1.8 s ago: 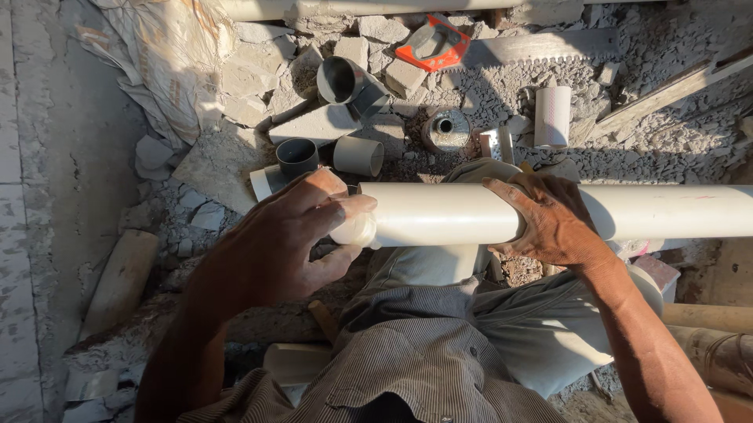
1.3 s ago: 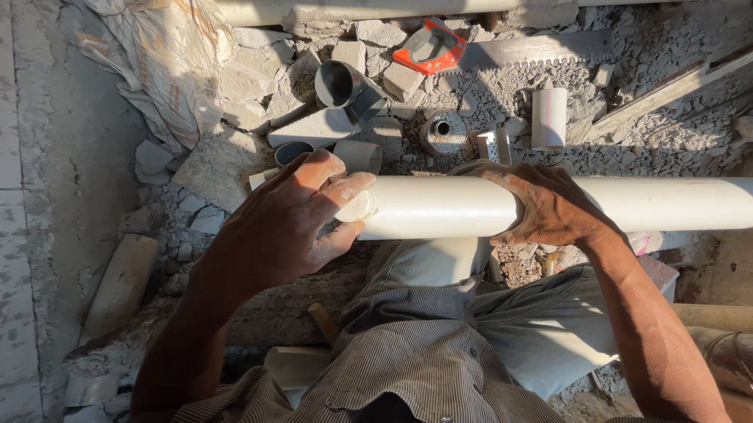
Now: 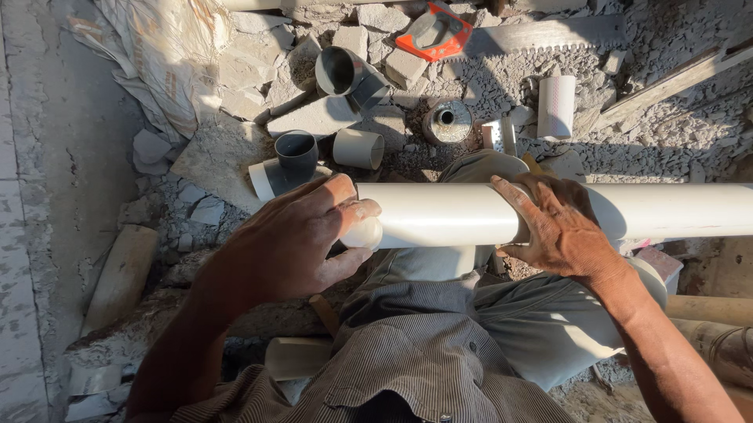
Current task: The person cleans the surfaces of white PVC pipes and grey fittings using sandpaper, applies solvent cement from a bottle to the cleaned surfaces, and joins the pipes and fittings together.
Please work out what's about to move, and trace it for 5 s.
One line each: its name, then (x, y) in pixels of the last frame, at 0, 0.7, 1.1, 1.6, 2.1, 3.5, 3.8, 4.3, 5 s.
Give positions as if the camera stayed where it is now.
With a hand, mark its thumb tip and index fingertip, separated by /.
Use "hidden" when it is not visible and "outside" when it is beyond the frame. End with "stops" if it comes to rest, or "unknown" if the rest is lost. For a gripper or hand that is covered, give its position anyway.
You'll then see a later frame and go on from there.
long white PVC pipe with red print: (553, 213) (553, 220) (593, 220) (645, 215) (660, 220) (561, 210) (564, 212) (562, 216) (557, 235)
white glue cap with applicator brush: (361, 231) (361, 214) (442, 85) hidden hidden (363, 197) (375, 203) (382, 206) (363, 171)
left hand: (365, 255)/(368, 205) (367, 237)/(364, 193) (446, 108)/(447, 70) (452, 109)/(466, 100) (460, 117)/(463, 108) (364, 219)/(371, 168) (376, 223)/(382, 175) (386, 227)/(387, 180) (372, 188)/(364, 153)
right hand: (499, 258)/(497, 181) (497, 267)/(491, 193) (500, 268)/(492, 211) (509, 244)/(489, 208) (511, 243)/(493, 206) (507, 257)/(509, 188) (508, 263)/(508, 194) (509, 261)/(506, 195) (511, 275)/(504, 214)

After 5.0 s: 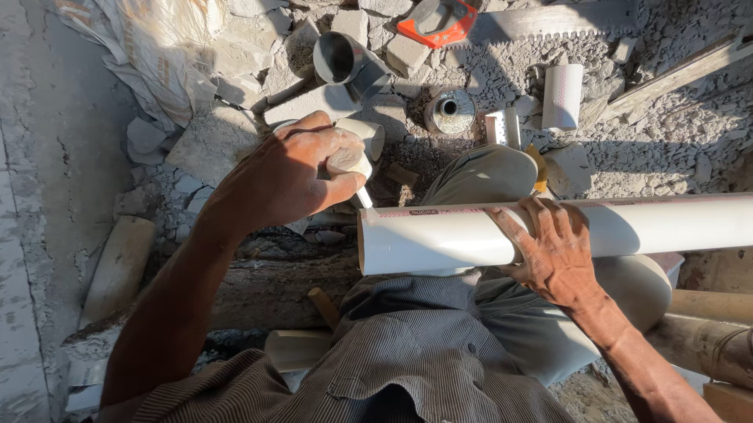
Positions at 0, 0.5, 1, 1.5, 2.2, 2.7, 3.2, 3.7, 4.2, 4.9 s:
long white PVC pipe with red print: (553, 231) (556, 217) (556, 217) (556, 219) (555, 209) (549, 208) (552, 208) (599, 210) (644, 209) (605, 217)
white glue cap with applicator brush: (351, 169) (362, 189) (366, 192) (353, 167) (384, 248) (378, 286) (363, 220) (428, 76) hidden hidden
left hand: (360, 187)/(352, 151) (372, 218)/(364, 168) (380, 227)/(369, 170) (367, 204)/(351, 144) (383, 275)/(388, 231) (379, 320)/(386, 264) (367, 254)/(365, 195) (430, 94)/(428, 55) (459, 96)/(468, 89) (462, 113)/(466, 111)
right hand: (506, 270)/(499, 210) (505, 264)/(503, 192) (506, 255)/(505, 197) (509, 261)/(501, 202) (506, 259)/(504, 191) (512, 256)/(506, 188) (509, 254)/(504, 187) (510, 255)/(507, 195) (516, 246)/(507, 201) (518, 254)/(509, 193)

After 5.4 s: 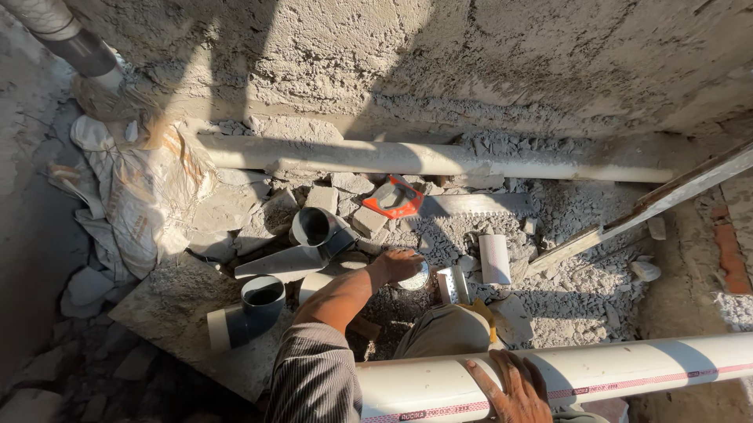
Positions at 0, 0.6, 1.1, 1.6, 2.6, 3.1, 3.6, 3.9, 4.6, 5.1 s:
long white PVC pipe with red print: (555, 376) (549, 376) (528, 387) (531, 379) (521, 380) (516, 380) (513, 377) (541, 376) (520, 381) (518, 379)
white glue cap with applicator brush: hidden (380, 261) (336, 341) (342, 403) (358, 380) outside outside outside outside outside
left hand: (416, 271)/(418, 267) (379, 267)/(379, 250) (319, 345)/(330, 309) outside/(336, 377) (357, 403)/(359, 356) outside outside outside outside/(375, 418) outside
right hand: (473, 405)/(471, 356) (465, 417)/(471, 370) outside/(469, 363) outside/(459, 353) outside/(462, 355) outside/(462, 349) (481, 421)/(462, 348) outside/(464, 350) stops

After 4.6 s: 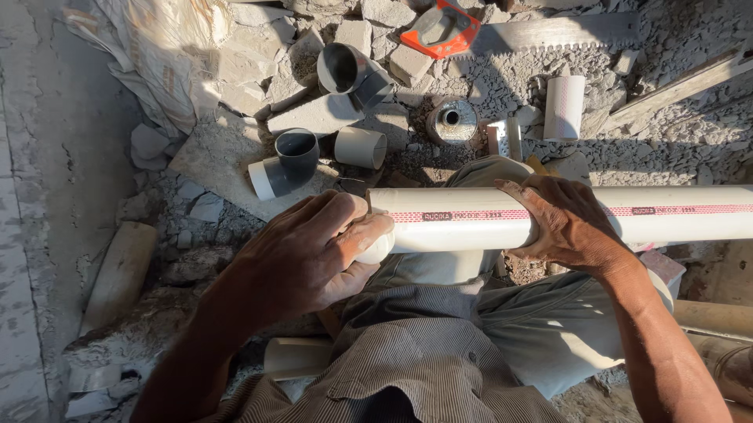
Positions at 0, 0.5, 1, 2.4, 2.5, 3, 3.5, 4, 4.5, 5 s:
long white PVC pipe with red print: (559, 217) (557, 216) (553, 213) (558, 219) (559, 219) (556, 202) (553, 197) (556, 195) (558, 197) (562, 197)
white glue cap with applicator brush: (376, 244) (374, 272) (365, 278) (368, 191) (371, 203) (358, 267) (354, 236) (367, 240) (366, 239) (381, 228)
left hand: (371, 270)/(380, 218) (373, 297)/(381, 256) (362, 307)/(373, 257) (368, 216)/(373, 164) (369, 229)/(378, 176) (354, 296)/(363, 249) (351, 265)/(347, 221) (362, 269)/(369, 218) (356, 266)/(369, 218) (357, 251)/(385, 210)
right hand: (511, 255)/(503, 184) (510, 259)/(500, 184) (507, 257)/(500, 184) (501, 265)/(499, 193) (502, 265)/(500, 195) (519, 240)/(510, 166) (521, 226)/(503, 164) stops

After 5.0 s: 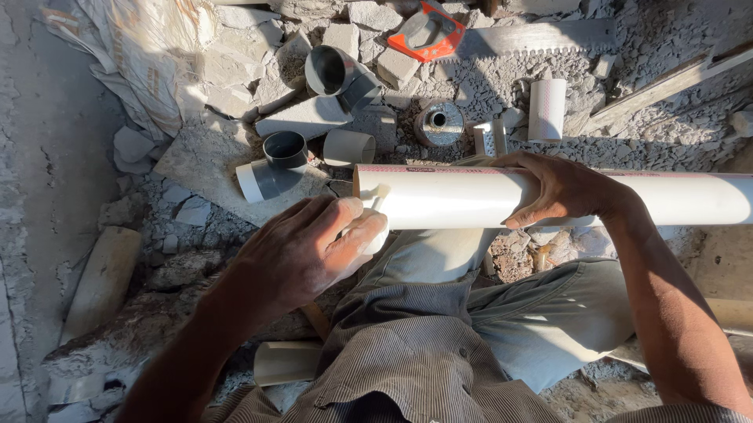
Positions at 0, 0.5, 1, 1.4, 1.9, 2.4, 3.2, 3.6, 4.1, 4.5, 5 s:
long white PVC pipe with red print: (553, 197) (549, 208) (576, 225) (664, 224) (657, 220) (549, 219) (552, 231) (528, 228) (540, 227) (551, 230) (542, 231)
white glue cap with applicator brush: (374, 233) (353, 273) (353, 238) (339, 247) (361, 248) (357, 302) (360, 219) (360, 266) (359, 305) (356, 239) (354, 187)
left hand: (350, 256)/(377, 215) (348, 304)/(351, 255) (351, 277)/(345, 224) (323, 278)/(330, 231) (344, 283)/(356, 239) (353, 324)/(363, 285) (359, 247)/(359, 195) (352, 297)/(361, 251) (358, 339)/(363, 290) (357, 269)/(356, 216) (358, 200)/(359, 159)
right hand: (511, 232)/(491, 166) (504, 248)/(490, 171) (502, 248)/(501, 206) (492, 277)/(485, 203) (491, 262)/(488, 196) (492, 260)/(495, 190) (495, 265)/(492, 215) (489, 263)/(489, 204) (492, 261)/(496, 203) (489, 267)/(494, 209) (490, 263)/(492, 208)

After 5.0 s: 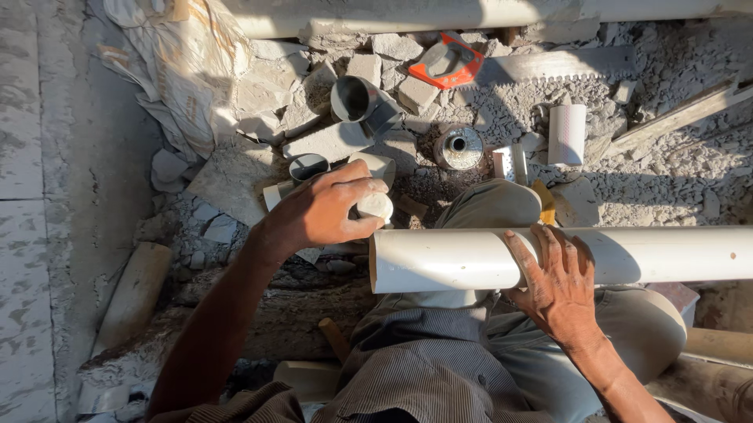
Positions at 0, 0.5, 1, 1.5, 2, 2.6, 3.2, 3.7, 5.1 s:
long white PVC pipe with red print: (560, 257) (565, 255) (565, 248) (567, 241) (570, 267) stops
white glue cap with applicator brush: (375, 209) (376, 231) (369, 283) (362, 292) (343, 202) (398, 155) (519, 137) (477, 136) (413, 134)
grey elbow fitting with white end: (299, 175) (299, 175) (299, 175) (299, 175) (299, 175) (299, 175) (299, 175) (299, 175) (274, 182)
left hand: (379, 222)/(381, 183) (372, 259)/(385, 213) (368, 317)/(375, 258) (358, 326)/(361, 275) (335, 230)/(319, 181) (355, 173)/(378, 147) (307, 158)/(292, 135) (280, 228)/(266, 219) (300, 227)/(269, 184)
right hand: (507, 287)/(509, 233) (505, 288)/(510, 231) (503, 286)/(509, 218) (514, 283)/(505, 203) (507, 301)/(517, 229) (401, 189)/(398, 146) (503, 160)/(526, 134) (472, 147)/(477, 122) (484, 205)/(495, 151)

